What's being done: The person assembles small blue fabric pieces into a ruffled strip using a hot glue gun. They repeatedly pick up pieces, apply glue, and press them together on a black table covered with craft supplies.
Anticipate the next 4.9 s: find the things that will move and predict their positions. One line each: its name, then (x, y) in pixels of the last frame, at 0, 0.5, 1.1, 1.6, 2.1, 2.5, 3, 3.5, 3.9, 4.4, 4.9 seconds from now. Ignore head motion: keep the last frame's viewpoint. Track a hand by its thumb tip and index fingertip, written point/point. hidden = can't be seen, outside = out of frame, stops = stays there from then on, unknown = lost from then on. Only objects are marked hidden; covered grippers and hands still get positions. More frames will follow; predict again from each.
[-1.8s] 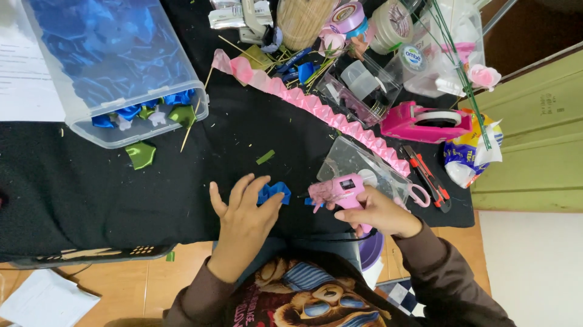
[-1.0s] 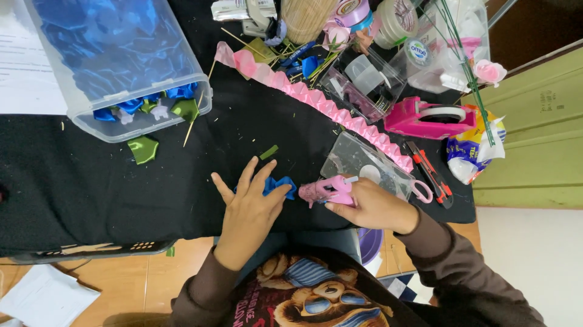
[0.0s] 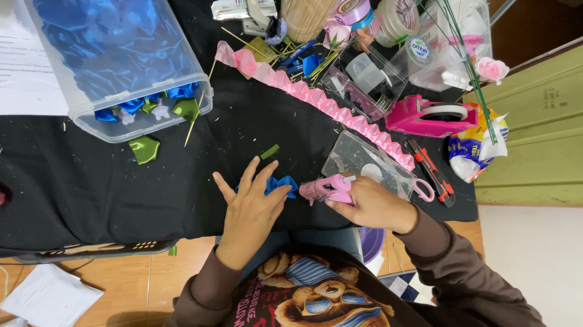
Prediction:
pink hot glue gun: (332, 189) (331, 186) (328, 188) (395, 178) (388, 177) (391, 176) stops
blue folded fabric petal: (324, 189) (324, 189) (324, 189) (324, 189) (324, 189) (324, 189) (324, 189) (324, 190) (327, 208) (333, 208) (324, 223)
left hand: (284, 192)/(288, 188) (284, 192)/(288, 186) (287, 192)/(289, 184) (282, 198)/(285, 193) (277, 197)/(282, 190) (277, 196)/(283, 190) (273, 194)/(277, 191) (276, 199)/(280, 197) (305, 210)/(305, 194) (321, 215)/(316, 198) (313, 233)/(310, 222)
right hand: (332, 204)/(333, 198) (331, 200)/(332, 193) (328, 204)/(333, 194) (385, 194)/(386, 187) (383, 190)/(399, 203) (389, 187)/(402, 209) (351, 190)/(352, 184) (327, 183)/(324, 182) (332, 202)/(326, 198) (340, 204)/(332, 203) (331, 225)/(338, 214)

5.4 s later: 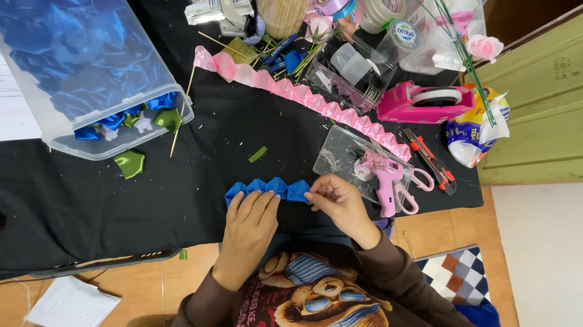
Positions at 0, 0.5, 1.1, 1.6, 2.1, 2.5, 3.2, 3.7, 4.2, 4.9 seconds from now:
left hand: (274, 213)/(279, 197) (272, 212)/(281, 197) (270, 212)/(285, 195) (277, 209)/(288, 186) (285, 215)/(290, 197) (299, 222)/(288, 198) (301, 217)/(289, 191) (295, 218)/(292, 196) (302, 220)/(292, 194) (265, 207)/(259, 205)
right hand: (308, 195)/(311, 194) (302, 193)/(307, 194) (305, 196)/(303, 185) (325, 197)/(306, 188) (323, 201)/(304, 195) (320, 204)/(303, 196) stops

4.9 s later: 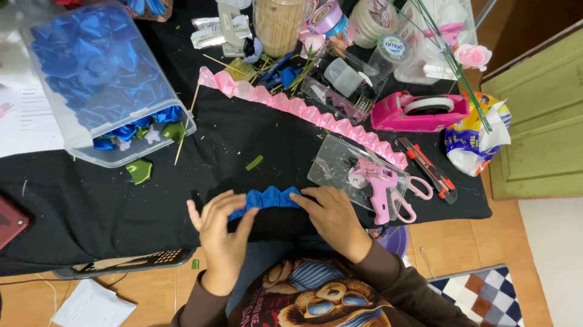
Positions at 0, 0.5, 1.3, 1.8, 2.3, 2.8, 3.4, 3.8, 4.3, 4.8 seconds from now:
left hand: (255, 209)/(248, 207) (243, 222)/(231, 234) (263, 228)/(251, 204) (201, 188)/(195, 200) (145, 131)/(146, 119) (273, 207)/(293, 190) (309, 239)/(312, 192) (313, 243)/(315, 192) (202, 171)/(205, 172) (157, 117)/(152, 94)
right hand: (309, 205)/(293, 196) (302, 215)/(301, 203) (301, 206)/(285, 199) (347, 200)/(351, 200) (345, 198)/(348, 198) (309, 212)/(313, 181) (316, 197)/(316, 191) (335, 188)/(334, 189) (359, 184)/(358, 170) (367, 184)/(361, 178)

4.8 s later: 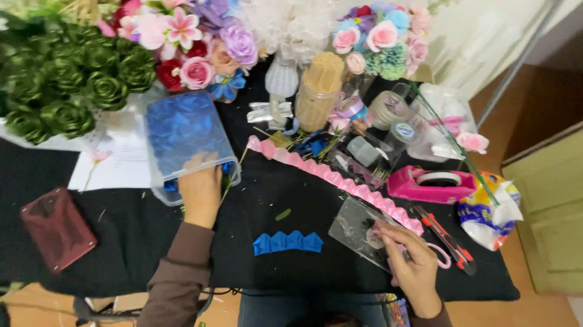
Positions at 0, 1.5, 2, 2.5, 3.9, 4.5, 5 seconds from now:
pink hot glue gun: (394, 242) (394, 242) (394, 242) (394, 242) (426, 239) (371, 250) (348, 259)
blue ruffled fabric strip: (287, 242) (287, 242) (291, 242) (285, 243) (289, 247) (278, 249) (279, 251)
blue folded fabric petal: (312, 243) (312, 243) (310, 244) (311, 244) (314, 244) (305, 252) (307, 252)
blue folded fabric petal: hidden (334, 255) (358, 236) (357, 249) (324, 258) stops
left hand: (217, 170)/(217, 153) (325, 258)/(329, 245) (288, 246)/(287, 234) (258, 243)/(251, 230) (268, 256)/(263, 237) (296, 274)/(296, 260) (307, 277)/(303, 259)
right hand: (385, 238)/(379, 232) (333, 258)/(326, 242) (363, 238)/(359, 232) (356, 254)/(352, 243) (413, 259)/(404, 263) (361, 268)/(349, 248) (350, 274)/(346, 273)

